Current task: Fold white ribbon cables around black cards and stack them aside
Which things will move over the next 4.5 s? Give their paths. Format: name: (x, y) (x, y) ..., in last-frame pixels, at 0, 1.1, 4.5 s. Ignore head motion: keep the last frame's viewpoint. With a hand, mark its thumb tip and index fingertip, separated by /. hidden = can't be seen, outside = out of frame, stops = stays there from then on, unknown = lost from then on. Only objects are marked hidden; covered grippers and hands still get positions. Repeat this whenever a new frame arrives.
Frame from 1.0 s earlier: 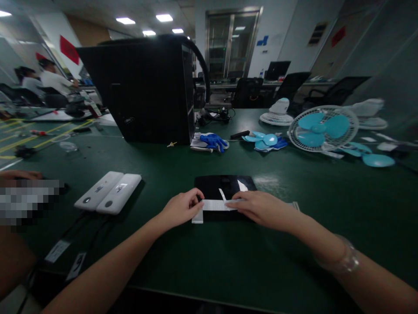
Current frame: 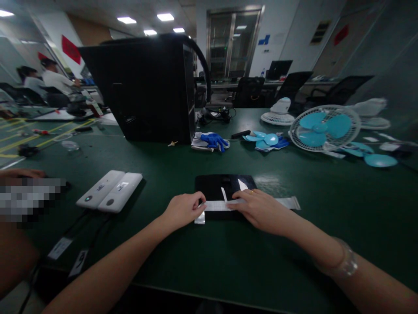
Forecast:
white ribbon cable: (233, 206) (237, 206) (332, 178)
right hand: (241, 209)/(226, 205) (239, 211)/(230, 205) (328, 175)/(329, 171)

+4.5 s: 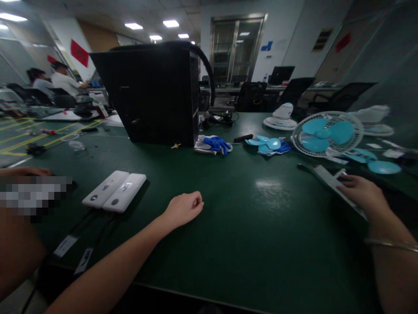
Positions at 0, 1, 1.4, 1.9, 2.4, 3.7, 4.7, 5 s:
white ribbon cable: (334, 184) (247, 224) (259, 225) (260, 227) (259, 229) (234, 209) (237, 212) (237, 213)
black card: (387, 197) (387, 197) (387, 197) (371, 187) (289, 177) (224, 199) stops
left hand: (202, 204)/(200, 205) (212, 220)/(211, 221) (212, 221)/(212, 222) (212, 221)/(213, 222) (210, 226)/(209, 226) (208, 207)/(207, 208) (204, 213)/(205, 212) (205, 211)/(204, 210)
right hand: (330, 181)/(332, 176) (241, 219)/(241, 222) (308, 174)/(321, 167) (344, 181)/(369, 188) (284, 186)/(290, 173) (245, 214)/(230, 207) (238, 220)/(226, 212) (238, 222)/(226, 211)

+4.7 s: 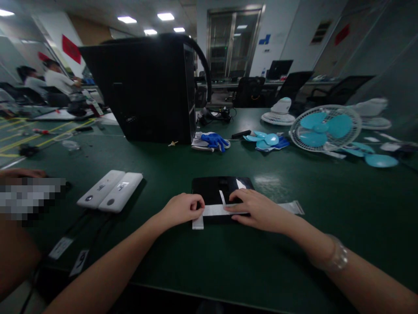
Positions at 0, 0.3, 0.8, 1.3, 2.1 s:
left hand: (202, 211)/(203, 210) (203, 209)/(202, 208) (200, 196)/(197, 200) stops
right hand: (236, 218)/(224, 209) (236, 219)/(224, 209) (237, 224)/(223, 192) stops

